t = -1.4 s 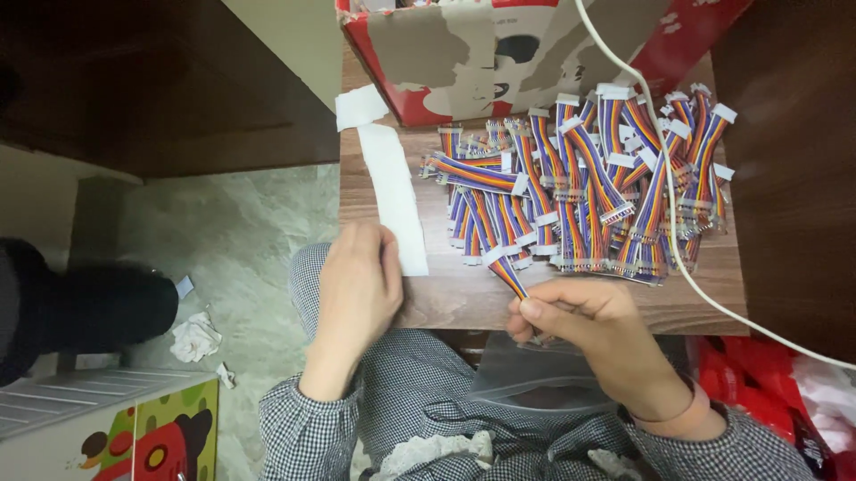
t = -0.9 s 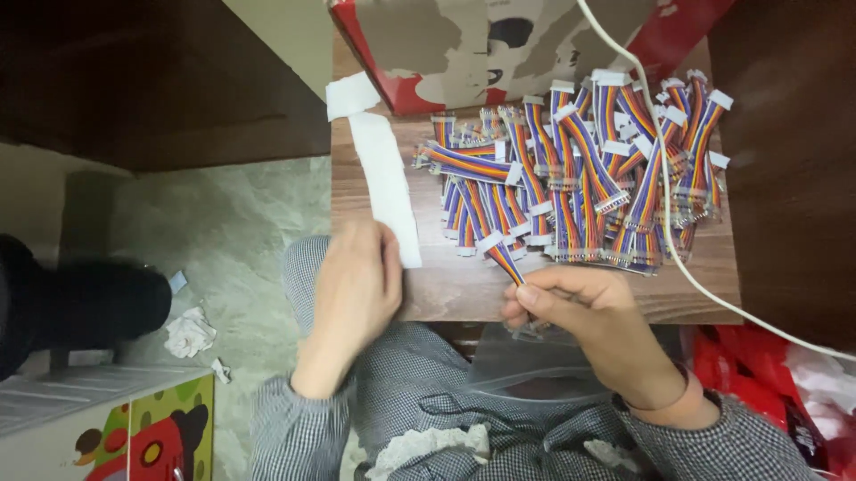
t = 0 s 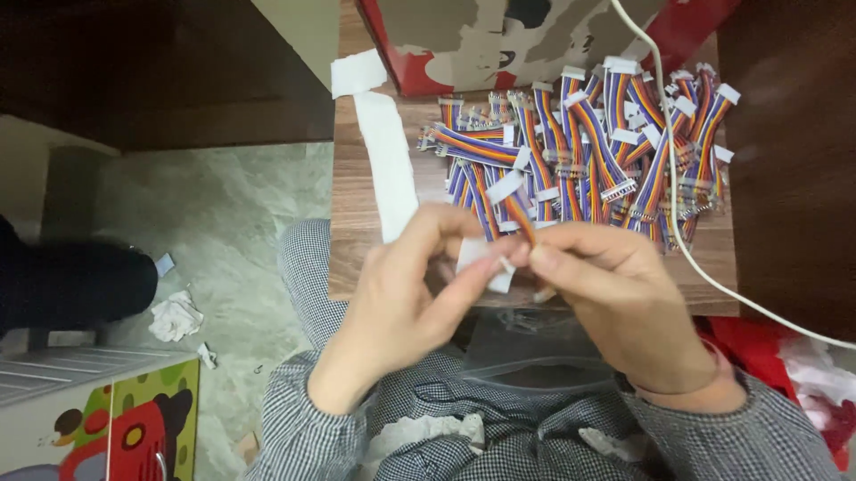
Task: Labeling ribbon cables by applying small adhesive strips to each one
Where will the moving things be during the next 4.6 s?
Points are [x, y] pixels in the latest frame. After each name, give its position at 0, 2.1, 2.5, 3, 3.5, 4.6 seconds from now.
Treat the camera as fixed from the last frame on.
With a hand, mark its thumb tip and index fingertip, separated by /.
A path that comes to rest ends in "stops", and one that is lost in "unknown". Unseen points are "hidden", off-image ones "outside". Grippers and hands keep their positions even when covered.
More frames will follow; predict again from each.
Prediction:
rainbow ribbon cable: [526, 227] hidden hidden hidden hidden [510, 210]
white adhesive strip: [484, 265] hidden hidden hidden [269, 155] [509, 247]
left hand: [495, 265]/[478, 233] [166, 195]/[160, 169] [176, 373]/[173, 360] unknown

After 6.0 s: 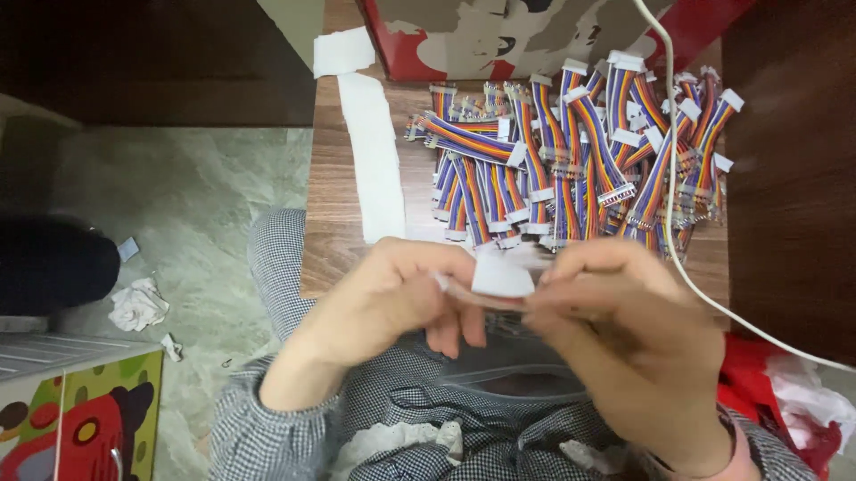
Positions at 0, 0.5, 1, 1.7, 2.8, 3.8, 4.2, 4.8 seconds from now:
rainbow ribbon cable: [498, 302] [535, 324] [489, 337] [497, 337] hidden hidden hidden hidden
white adhesive strip: [502, 275] [512, 329] [497, 334] [499, 337] hidden hidden hidden hidden
rainbow ribbon cable: [473, 140] [473, 140] [473, 140] [473, 140] hidden [540, 235] [531, 273] [583, 201]
left hand: [456, 298]/[494, 297] [499, 358]/[496, 342] [487, 347]/[489, 333] [505, 340]/[467, 349] [538, 183]/[527, 129] [520, 180]/[526, 161] [524, 262]/[524, 269] [353, 212]/[359, 202]
right hand: [536, 323]/[533, 306] [532, 355]/[510, 294] [529, 355]/[518, 333] [524, 358]/[509, 324] unknown

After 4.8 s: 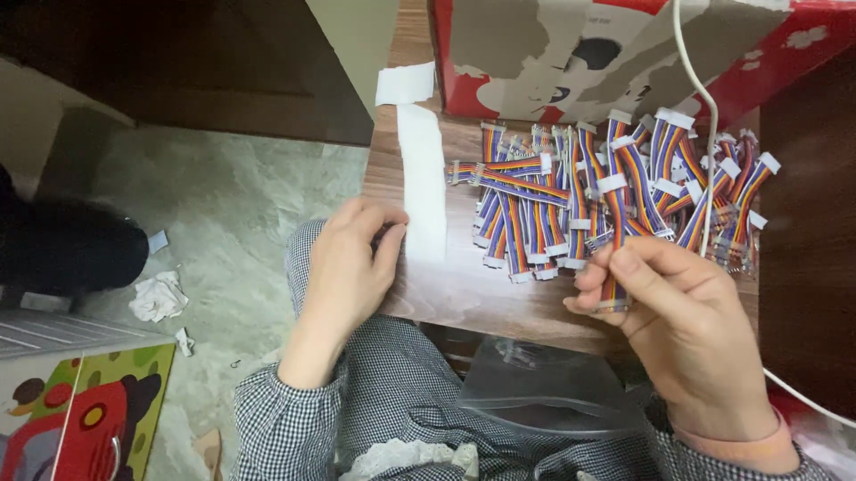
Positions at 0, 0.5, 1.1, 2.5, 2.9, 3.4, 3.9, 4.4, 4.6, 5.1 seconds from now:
rainbow ribbon cable: [618, 244] [621, 243] [618, 248] [555, 282] [595, 284] [547, 273] [533, 280] [542, 324] [522, 332] [563, 361]
white adhesive strip: hidden hidden hidden [483, 336] [519, 314] [540, 304] [535, 302] [554, 301] [540, 316] [553, 358]
left hand: [396, 232]/[402, 223] [406, 226]/[401, 223] [403, 228]/[396, 219] [484, 353]/[462, 332] [519, 319]/[527, 295] [559, 305]/[554, 312] [559, 279]/[521, 315] [492, 270]/[540, 316] [524, 360]/[536, 341] [540, 387]/[533, 379]
right hand: [629, 256]/[599, 259] [633, 255]/[605, 255] [627, 259]/[599, 261] [562, 299]/[539, 308] [609, 301]/[568, 305] [564, 318]/[550, 287] [565, 328]/[556, 305] [570, 349]/[575, 331] [565, 362]/[557, 352] [562, 386]/[549, 366]

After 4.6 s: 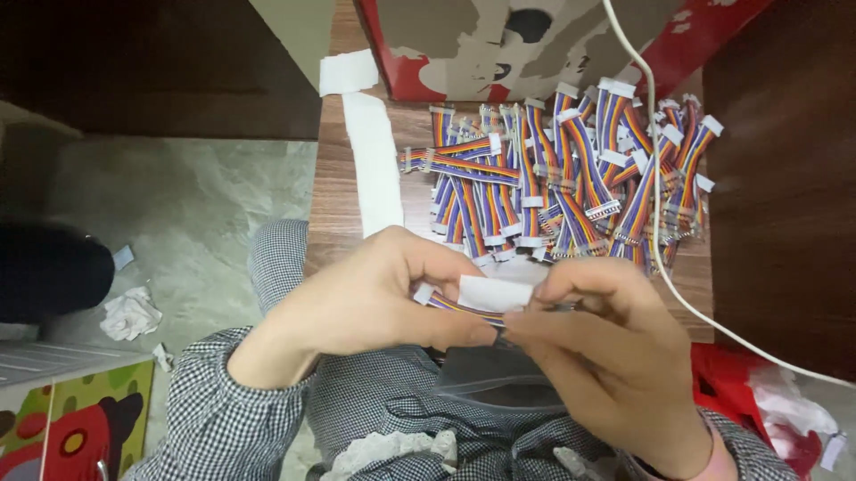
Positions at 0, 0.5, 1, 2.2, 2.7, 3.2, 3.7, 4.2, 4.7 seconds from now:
rainbow ribbon cable: [479, 313] [521, 337] [483, 343] hidden hidden hidden hidden hidden hidden
white adhesive strip: [495, 294] [509, 336] [496, 342] hidden hidden hidden hidden hidden hidden
rainbow ribbon cable: [475, 170] [475, 170] [475, 170] [475, 170] [485, 173] [494, 175] [526, 260] [508, 299] [514, 273]
left hand: [479, 340]/[491, 320] [491, 366]/[484, 358] [487, 349]/[480, 346] [482, 120]/[467, 98] [500, 177]/[500, 154] [482, 199]/[468, 193] [526, 238]/[532, 194] [503, 314]/[506, 311] [351, 223]/[355, 213]
right hand: [524, 338]/[514, 328] [524, 362]/[509, 344] [521, 362]/[512, 348] [590, 255]/[546, 207] [560, 269]/[535, 213] [548, 261]/[524, 216] [536, 274]/[514, 279] [519, 325]/[506, 338] [523, 292]/[502, 307]

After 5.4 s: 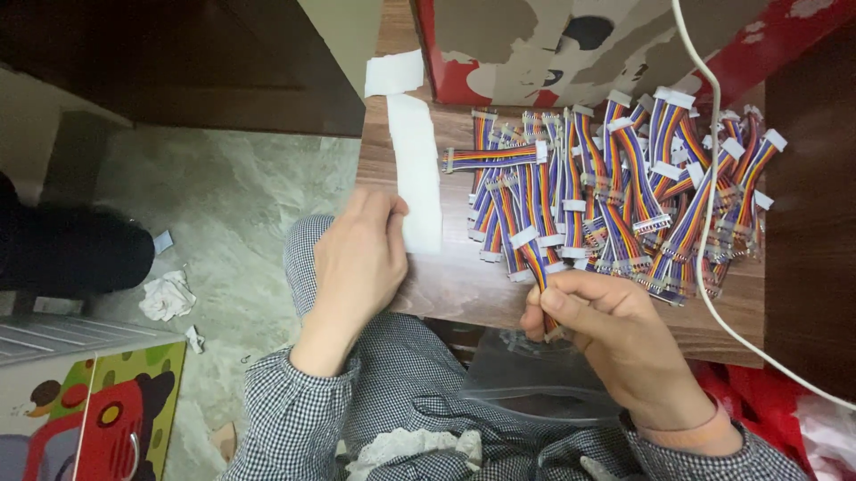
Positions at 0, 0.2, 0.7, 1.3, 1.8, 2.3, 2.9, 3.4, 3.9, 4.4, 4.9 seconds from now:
rainbow ribbon cable: [540, 281] [542, 280] [542, 278] [543, 278] [544, 275] [547, 297] [556, 280] [543, 268] [535, 328] [578, 337] [524, 340]
white adhesive strip: hidden hidden hidden hidden hidden [489, 327] [554, 310] [541, 288] [545, 302] [558, 342] [537, 338]
left hand: [393, 216]/[394, 210] [396, 218]/[396, 211] [405, 218]/[400, 218] [404, 207]/[396, 205] [416, 231]/[415, 219] [495, 331]/[489, 306] [573, 328]/[560, 333] [555, 304]/[535, 310] [512, 347]/[556, 316] [547, 369]/[529, 360] [536, 348]/[543, 333]
right hand: [552, 293]/[528, 305] [552, 296]/[530, 303] [553, 293]/[528, 299] [554, 294]/[528, 297] [557, 291]/[533, 297] [556, 317]/[531, 322] [572, 325]/[559, 297] [570, 321]/[556, 306] [570, 353]/[567, 342] [573, 366]/[547, 309] [570, 352]/[560, 344]

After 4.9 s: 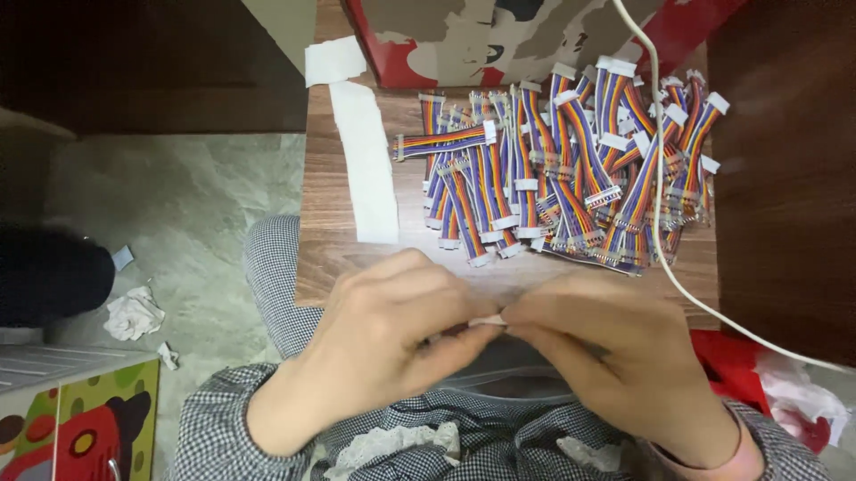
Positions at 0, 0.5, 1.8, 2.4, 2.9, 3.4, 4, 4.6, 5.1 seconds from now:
rainbow ribbon cable: [479, 323] [499, 330] hidden hidden hidden hidden hidden hidden hidden
rainbow ribbon cable: [445, 139] [445, 139] hidden [511, 259] [507, 272] [498, 272] stops
left hand: [486, 331]/[492, 315] [487, 330]/[485, 315] [490, 100]/[492, 81] [500, 242]/[502, 149] [351, 217]/[353, 202] [353, 208]/[354, 202] [356, 212]/[353, 206] [363, 205]/[351, 201] [363, 208]/[352, 206]
right hand: [524, 331]/[513, 324] [514, 345]/[506, 319] [595, 267]/[581, 197] [529, 279]/[519, 286] [517, 291]/[501, 293] [508, 291]/[491, 289] stops

